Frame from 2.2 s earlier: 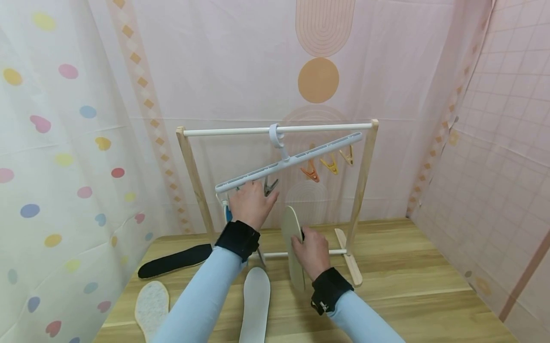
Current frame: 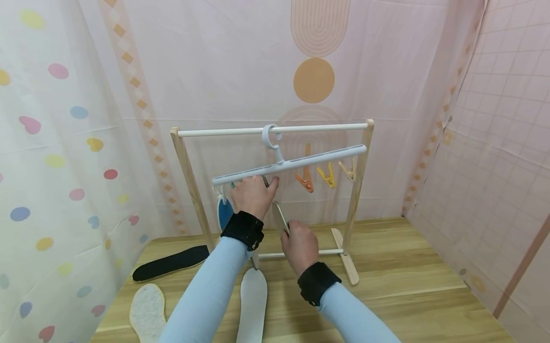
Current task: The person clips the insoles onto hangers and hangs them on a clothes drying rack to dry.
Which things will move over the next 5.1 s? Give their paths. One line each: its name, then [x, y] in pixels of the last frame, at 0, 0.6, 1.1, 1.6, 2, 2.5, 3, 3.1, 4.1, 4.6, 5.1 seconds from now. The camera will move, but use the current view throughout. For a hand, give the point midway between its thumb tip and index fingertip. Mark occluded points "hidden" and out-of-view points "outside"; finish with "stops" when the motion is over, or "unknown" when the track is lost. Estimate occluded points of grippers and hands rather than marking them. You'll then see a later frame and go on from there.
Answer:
beige and light blue insole: [286, 241] [286, 237] [284, 234] [280, 230] [279, 230] [276, 228] [274, 226] [270, 226] [266, 226] stops
left hand: [258, 187] [256, 187] [256, 187] [255, 188] [256, 188] [258, 190] [259, 190] [258, 190] [252, 202] [245, 212] [239, 228]
right hand: [273, 231] [274, 228] [273, 224] [269, 221] [267, 221] [264, 222] [261, 224] [261, 225] [268, 234] [279, 250] [288, 264]

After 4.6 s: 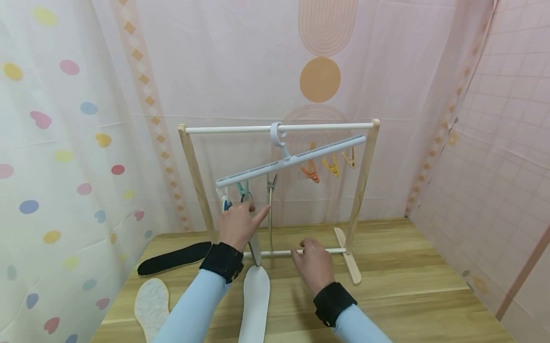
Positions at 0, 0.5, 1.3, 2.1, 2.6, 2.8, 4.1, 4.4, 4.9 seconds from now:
left hand: [250, 209] [244, 225] [237, 257] [235, 284] [235, 286] [235, 285] [237, 279] stops
right hand: [283, 247] [292, 261] [298, 276] [299, 293] stops

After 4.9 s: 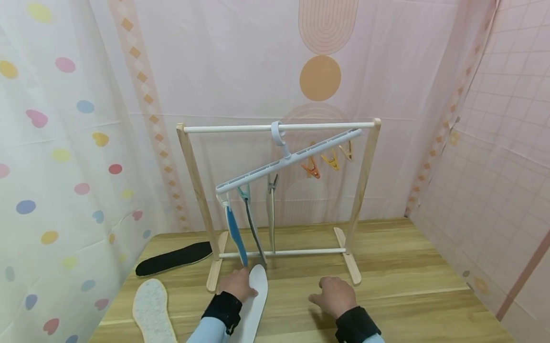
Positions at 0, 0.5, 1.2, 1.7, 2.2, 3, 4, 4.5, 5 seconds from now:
white and dark blue insole: [253, 306] [247, 303] [244, 300] [246, 299] [249, 295] [264, 281] [276, 259] [281, 253] [284, 246]
left hand: [241, 283] [237, 277] [235, 276] [238, 276] [243, 269] [251, 259] [263, 243] [268, 237] [271, 230]
right hand: [302, 292] [302, 292] [303, 290] [303, 287] [305, 281] [310, 262] [315, 234] [314, 213] [309, 196]

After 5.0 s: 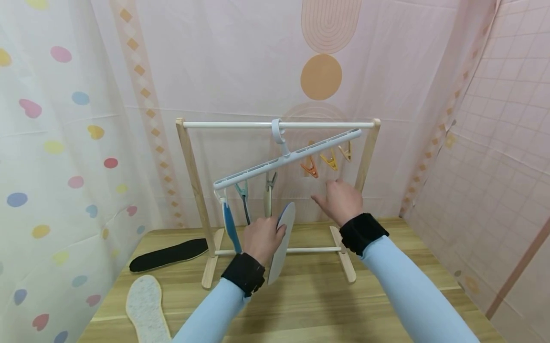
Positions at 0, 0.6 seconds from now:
white and dark blue insole: [282, 244] [288, 234]
left hand: [268, 228] [275, 217]
right hand: [307, 195] [297, 175]

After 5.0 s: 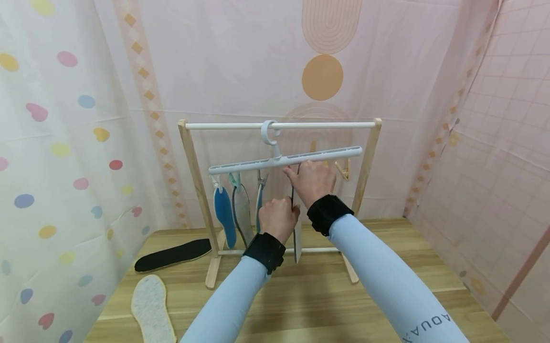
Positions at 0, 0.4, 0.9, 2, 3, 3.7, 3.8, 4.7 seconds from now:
left hand: [281, 208] [281, 211] [283, 214] [283, 236] [273, 253] [259, 272] [257, 272] [229, 285]
right hand: [282, 176] [280, 176] [285, 185] [295, 213] [300, 255] [303, 270] [304, 270] [310, 281]

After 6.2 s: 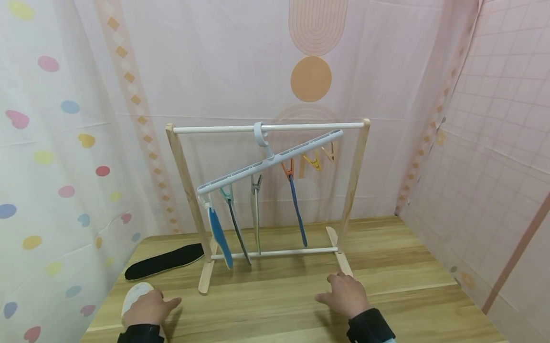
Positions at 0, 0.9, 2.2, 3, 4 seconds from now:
patterned white insole with cream edge: [136, 298] [148, 314] [148, 312] stops
left hand: [162, 300] [128, 313] [129, 314] [131, 311] [131, 306]

